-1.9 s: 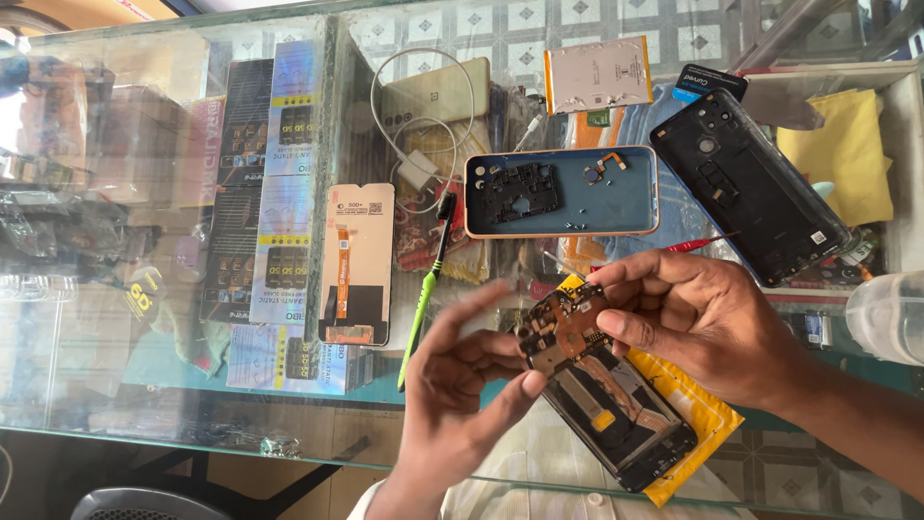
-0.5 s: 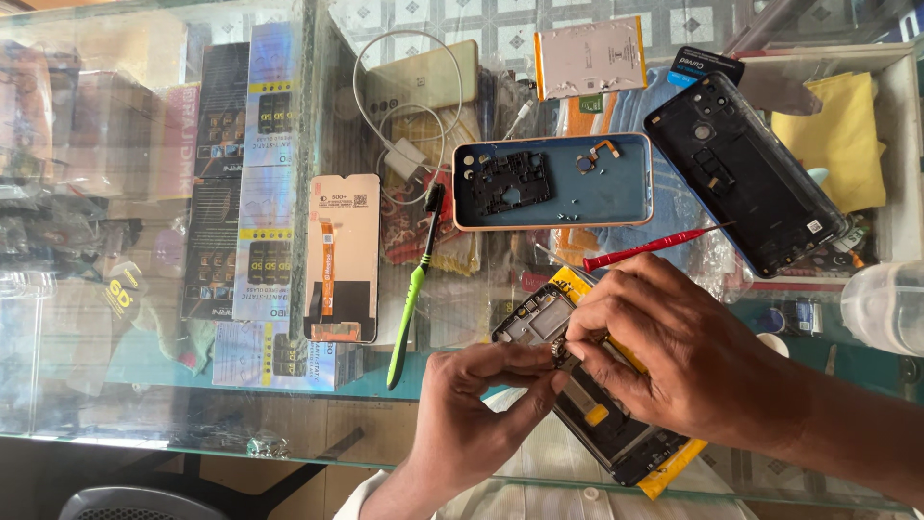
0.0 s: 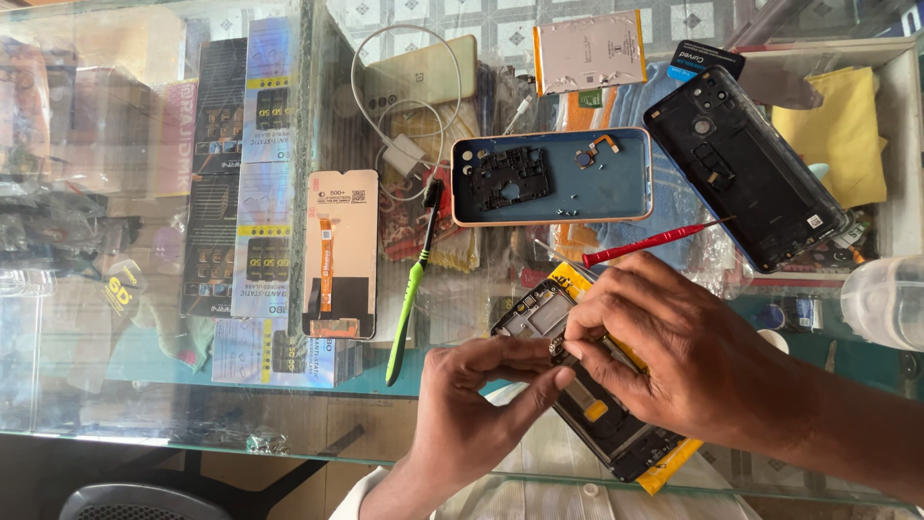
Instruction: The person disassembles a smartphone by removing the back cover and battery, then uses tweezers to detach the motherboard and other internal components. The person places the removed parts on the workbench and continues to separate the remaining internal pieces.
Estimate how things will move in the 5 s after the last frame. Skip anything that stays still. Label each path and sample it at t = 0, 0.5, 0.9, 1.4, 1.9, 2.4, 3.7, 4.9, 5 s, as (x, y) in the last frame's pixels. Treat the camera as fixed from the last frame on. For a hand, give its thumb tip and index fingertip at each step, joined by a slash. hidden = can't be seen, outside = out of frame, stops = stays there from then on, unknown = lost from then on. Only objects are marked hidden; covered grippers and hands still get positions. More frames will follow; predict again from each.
phone motherboard with copper shielding: (562, 348) (566, 350) (575, 340) (587, 315) (585, 313) (584, 313) (558, 313) (425, 256) (352, 235)
small square camera module: hidden hidden (531, 338) (453, 284) (443, 274) stops
left hand: (561, 377)/(550, 357) (563, 364)/(554, 347) (533, 354)/(539, 344) (459, 295)/(449, 303) (447, 301)/(431, 283) (463, 286)/(456, 265) (547, 350)/(547, 309) (390, 297)/(378, 258) (329, 282)/(309, 246)
right hand: (575, 354)/(585, 333) (578, 357)/(586, 332) (585, 342)/(587, 305) (606, 307)/(596, 284) (603, 304)/(592, 281) (599, 306)/(589, 288) (586, 344)/(575, 317) (540, 334)/(551, 320) (505, 328)/(516, 314)

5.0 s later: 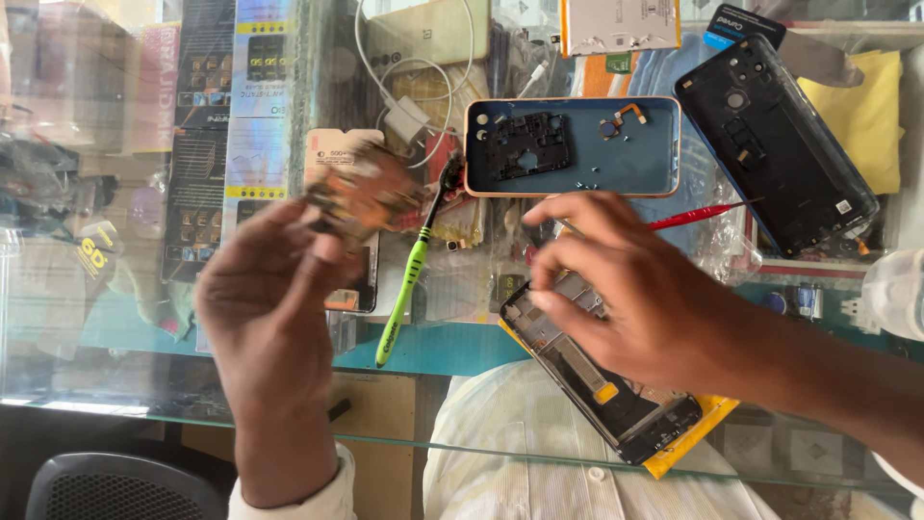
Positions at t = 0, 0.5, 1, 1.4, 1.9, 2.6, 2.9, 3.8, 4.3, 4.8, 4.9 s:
phone motherboard with copper shielding: (367, 194) (369, 199) (378, 202) (380, 204) (437, 222) (554, 266) (560, 270) (561, 257) (581, 207) (570, 223) (572, 221)
left hand: (340, 245)/(317, 204) (329, 250)/(307, 211) (340, 254)/(316, 214) (344, 256)/(322, 216) (396, 265)/(380, 223) (494, 291)/(489, 272) (516, 304)/(525, 278) (512, 287)/(523, 261) (444, 287)/(444, 277) (441, 271)/(446, 263) (438, 271)/(442, 260)
right hand: (534, 305)/(548, 289) (451, 283)/(464, 265) (451, 303)/(462, 272) (448, 261)/(457, 236) (490, 249)/(505, 210) (589, 278)/(557, 233) (593, 290)/(562, 238) (586, 284)/(563, 230) (616, 223)/(597, 178) (606, 235)/(582, 192) (608, 232)/(586, 189)

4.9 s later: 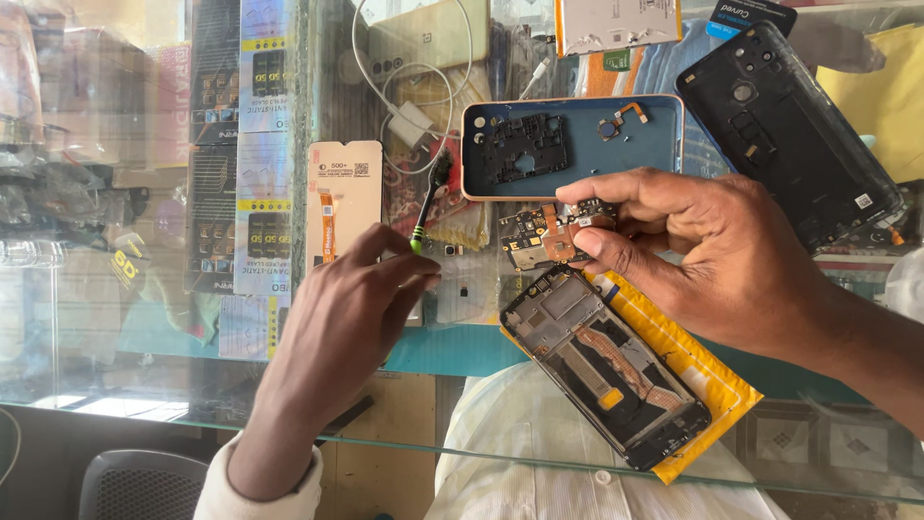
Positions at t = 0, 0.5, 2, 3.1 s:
phone motherboard with copper shielding: (554, 235) (552, 235) (597, 275) (562, 259)
left hand: (427, 286)/(431, 274) (426, 290)/(424, 279) (580, 308)/(585, 273) (556, 296)/(552, 262)
right hand: (590, 247)/(568, 203) (590, 246)/(566, 202) (628, 296)/(632, 273) (573, 278)/(592, 254)

